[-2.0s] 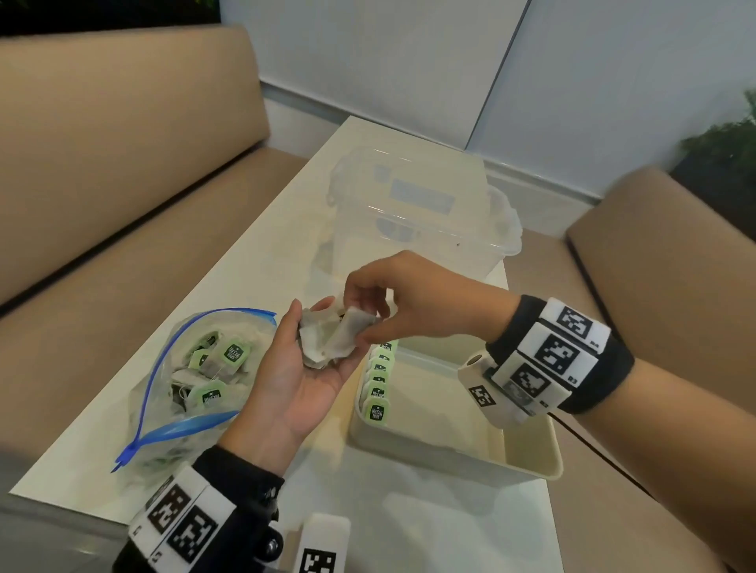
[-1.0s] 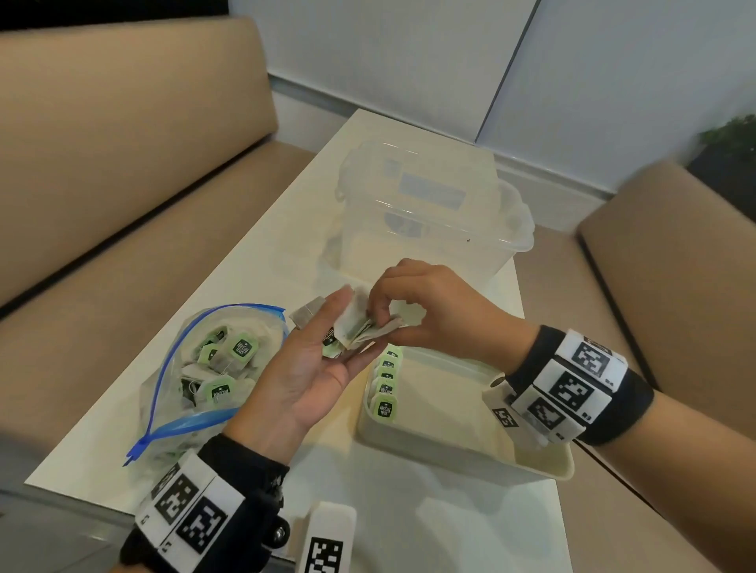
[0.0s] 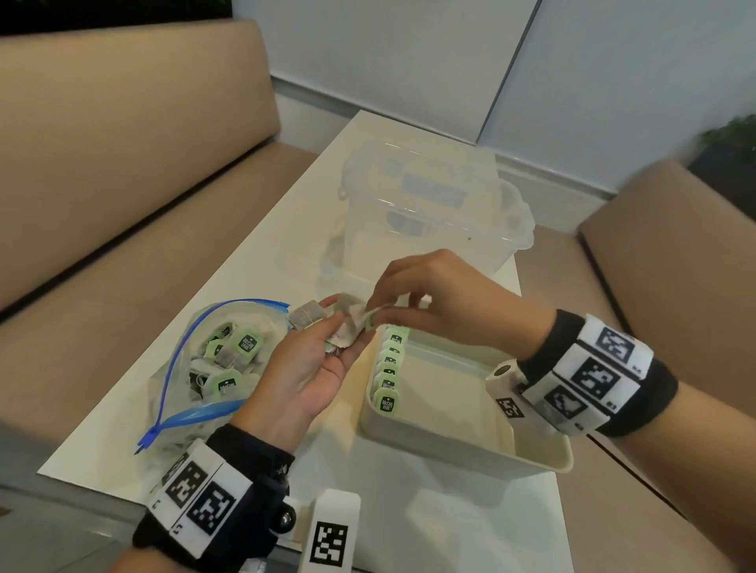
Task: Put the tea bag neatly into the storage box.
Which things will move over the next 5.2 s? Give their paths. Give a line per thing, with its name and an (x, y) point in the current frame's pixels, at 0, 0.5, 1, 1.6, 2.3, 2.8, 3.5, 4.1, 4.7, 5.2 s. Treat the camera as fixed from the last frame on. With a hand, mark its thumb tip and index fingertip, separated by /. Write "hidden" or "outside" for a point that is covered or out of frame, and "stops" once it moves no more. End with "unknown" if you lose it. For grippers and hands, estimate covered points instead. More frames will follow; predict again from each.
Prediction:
first bunch of tea bags: (330, 323) (303, 306) (303, 305) (313, 308) (327, 298) (314, 302) (307, 301) (327, 301) (337, 298) (316, 296)
green-tagged tea bag: (364, 320) (425, 373) (394, 408) stops
green-tagged tea bag: hidden hidden hidden hidden (360, 289) (413, 309) (415, 344) (416, 335) stops
green-tagged tea bag: hidden hidden hidden hidden hidden hidden hidden hidden (352, 277) (412, 304)
left hand: (346, 310)/(349, 294) (315, 295)/(319, 280) (314, 294)/(318, 279) (310, 290)/(325, 280) (338, 282)/(355, 266) (313, 289)/(331, 270) (306, 287)/(323, 271) (320, 289)/(346, 268) (329, 286)/(351, 265) (296, 286)/(315, 264)
right hand: (372, 314)/(367, 309) (422, 367)/(415, 358) (395, 409)/(395, 389) (394, 393)/(380, 393) (357, 307)/(356, 294) (437, 302)/(429, 299) (439, 345)/(425, 348) (415, 289)/(409, 292) (364, 286)/(384, 289) (418, 297)/(421, 284)

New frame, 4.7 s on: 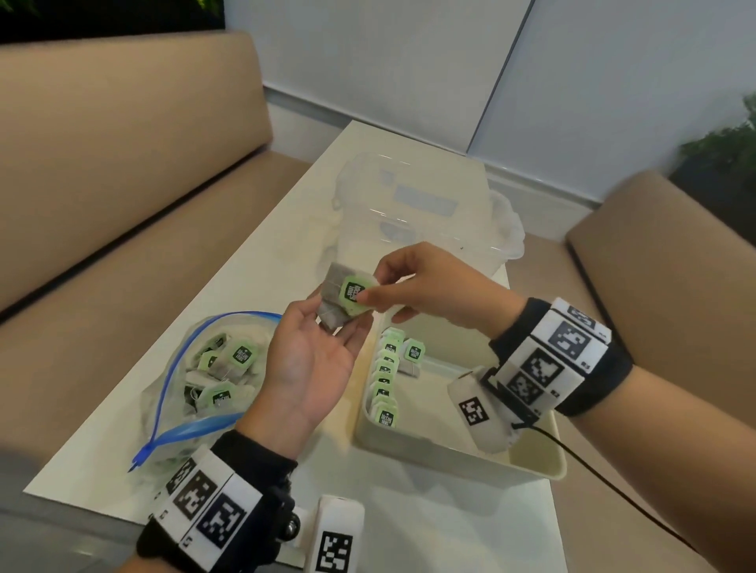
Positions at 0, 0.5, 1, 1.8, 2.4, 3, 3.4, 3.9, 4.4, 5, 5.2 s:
first bunch of tea bags: (333, 310) (311, 308) (305, 308) (329, 306) hidden hidden hidden hidden hidden hidden hidden
green-tagged tea bag: (350, 291) (409, 314) (414, 376) (410, 357) stops
green-tagged tea bag: hidden hidden hidden hidden (366, 299) (424, 368) (409, 374) stops
green-tagged tea bag: hidden hidden hidden hidden (333, 325) (315, 319) (310, 315) (324, 312) (359, 307) (377, 316) (388, 306)
left hand: (325, 297)/(347, 277) (292, 298)/(311, 276) (287, 299)/(305, 276) (321, 305)/(334, 280) (340, 317)/(349, 304) (315, 316)/(326, 298) (308, 314)/(318, 296) (321, 314)/(331, 294) (341, 302)/(340, 302) (370, 290)/(371, 282) (402, 301)/(397, 289)
right hand: (360, 298)/(380, 300) (413, 308)/(416, 295) (433, 367)/(421, 369) (392, 298)/(384, 295) (375, 299)/(369, 278) (442, 363)/(433, 356) (428, 368)/(414, 371) (416, 362)/(413, 361) (355, 310)/(339, 278) (384, 299)/(381, 293) (394, 281)/(389, 275)

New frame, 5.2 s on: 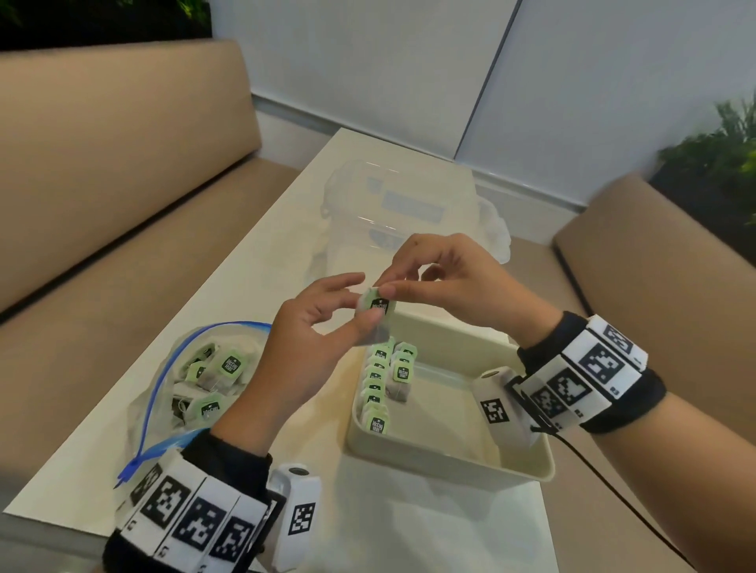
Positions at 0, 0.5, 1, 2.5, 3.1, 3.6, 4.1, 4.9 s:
green-tagged tea bag: (376, 313) (385, 331) (403, 396) hidden (397, 388) stops
clear zip bag with blue seal: (191, 393) (191, 393) (191, 393) (185, 411) (185, 419) (192, 410) (205, 397) (171, 414)
left hand: (390, 308)/(384, 296) (385, 307)/(363, 274) (287, 307)/(306, 304) (137, 413)/(162, 357) (126, 398)/(156, 344) (127, 399)/(162, 347) (126, 404)/(161, 353) (134, 371)/(132, 341)
right hand: (381, 288)/(376, 283) (395, 312)/(394, 311) (413, 379)/(408, 380) (160, 432)/(168, 404) (177, 413)/(174, 393) (175, 421)/(169, 409) (149, 408)/(161, 398) (165, 399)/(162, 377)

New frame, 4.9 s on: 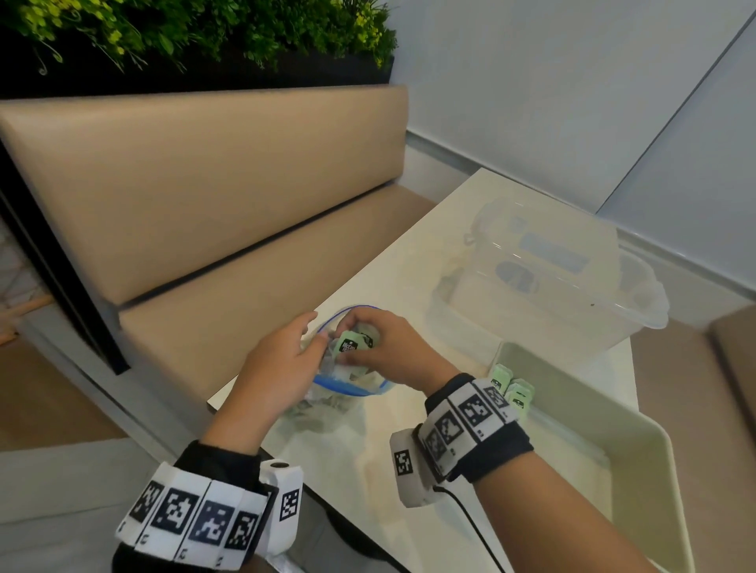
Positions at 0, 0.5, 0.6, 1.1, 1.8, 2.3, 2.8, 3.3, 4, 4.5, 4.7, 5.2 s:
clear zip bag with blue seal: (339, 369) (342, 379) (346, 381) (358, 369) stops
second bunch of tea bags: (352, 345) (381, 329) (390, 320) (446, 285) (470, 359) (466, 364) (462, 373) (440, 367) (444, 372) (474, 405) (469, 402) (458, 385)
green-tagged tea bag: hidden hidden hidden hidden hidden (508, 332) (539, 319) (546, 432) (531, 421) stops
green-tagged tea bag: hidden hidden hidden hidden hidden hidden hidden hidden hidden (475, 366) (485, 355) (552, 328)
left hand: (324, 327)/(321, 306) (322, 332)/(312, 303) (325, 334)/(318, 302) (398, 277)/(386, 251) (470, 328)/(487, 319) (471, 330)/(483, 323) (465, 338)/(480, 328) (441, 334)/(456, 323) (447, 338)/(460, 328) (460, 338)/(498, 352) (464, 349)/(500, 355) (456, 345)/(484, 355)
right hand: (336, 356)/(339, 338) (367, 335)/(374, 316) (378, 323)/(384, 304) (444, 285)/(443, 262) (483, 331)/(470, 325) (492, 339)/(490, 338) (530, 306)/(520, 306) (549, 428)/(533, 431) (530, 383)/(510, 374) (472, 377)/(465, 349) (484, 362)/(478, 341) (550, 330)/(562, 320)

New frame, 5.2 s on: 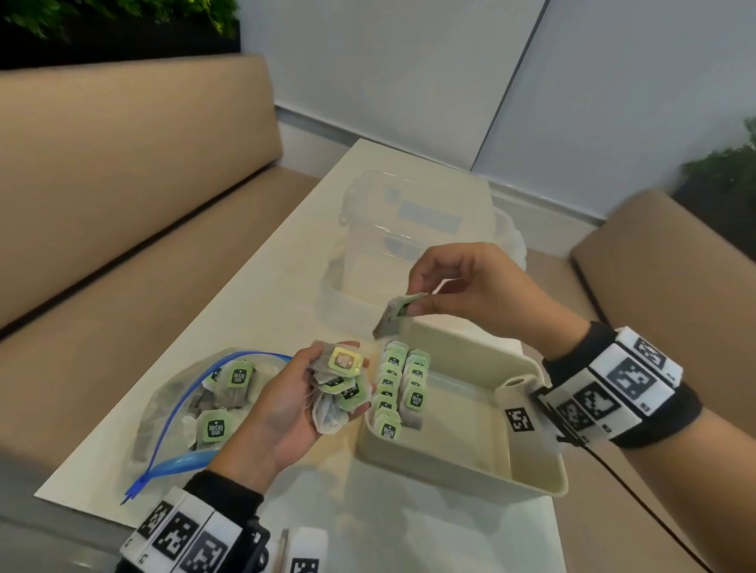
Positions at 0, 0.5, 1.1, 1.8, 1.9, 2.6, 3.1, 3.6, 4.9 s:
second bunch of tea bags: (338, 385) (350, 378) (341, 378) (327, 379) (323, 379) (351, 387) (336, 382) (331, 382) (359, 392)
green-tagged tea bag: (397, 314) (417, 315) (424, 289) (414, 409) stops
green-tagged tea bag: hidden hidden hidden hidden hidden (356, 341) (435, 392) (412, 427) (411, 423)
left hand: (328, 343)/(360, 345) (339, 336)/(373, 336) (334, 336)/(367, 337) (316, 338)/(349, 340) (313, 338)/(346, 340) (339, 331)/(375, 343) (327, 333)/(356, 334) (322, 334)/(354, 334) (340, 334)/(376, 338)
right hand: (405, 312)/(413, 299) (421, 307)/(419, 296) (426, 293)/(427, 288) (423, 405)/(425, 390) (421, 407)/(425, 392) (364, 344)/(385, 343) (437, 388)/(438, 381) (419, 418)/(420, 407) (376, 327)/(381, 325)

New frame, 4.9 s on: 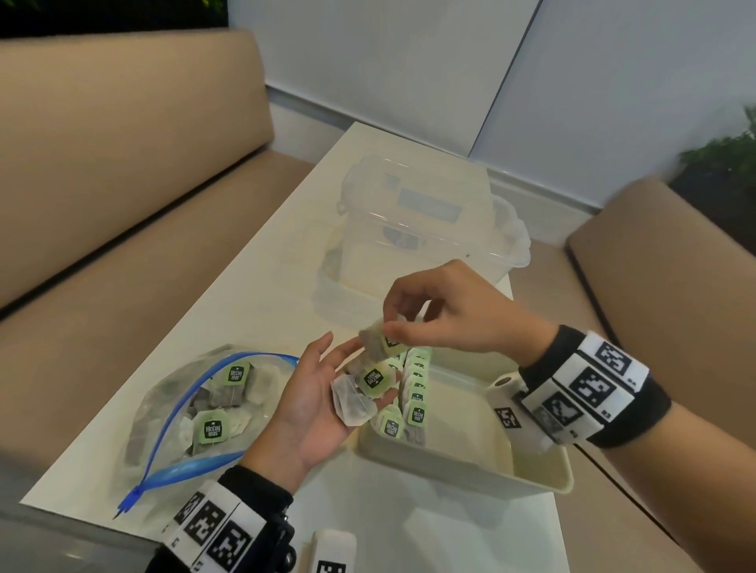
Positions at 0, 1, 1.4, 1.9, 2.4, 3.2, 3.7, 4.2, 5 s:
second bunch of tea bags: (363, 391) (334, 371) (346, 367) (355, 354) (340, 353) (336, 355) (339, 352) (331, 350) (328, 346)
green-tagged tea bag: (384, 341) (423, 431) (417, 427) (423, 421) (419, 425) (418, 406) (444, 399) (423, 438) (416, 431)
left hand: (342, 331)/(380, 335) (316, 323)/(351, 321) (338, 315)/(365, 314) (355, 321)/(364, 302) (341, 341)/(344, 304) (331, 333)/(340, 303) (341, 333)/(344, 301) (335, 324)/(337, 300) (323, 320)/(334, 295)
right hand: (383, 326)/(388, 324) (427, 426)/(420, 416) (419, 422)/(421, 405) (382, 330)/(397, 337) (433, 417)/(441, 415) (426, 404)/(433, 397) (452, 398)/(439, 387) (425, 437)/(422, 420) (416, 422)/(418, 412)

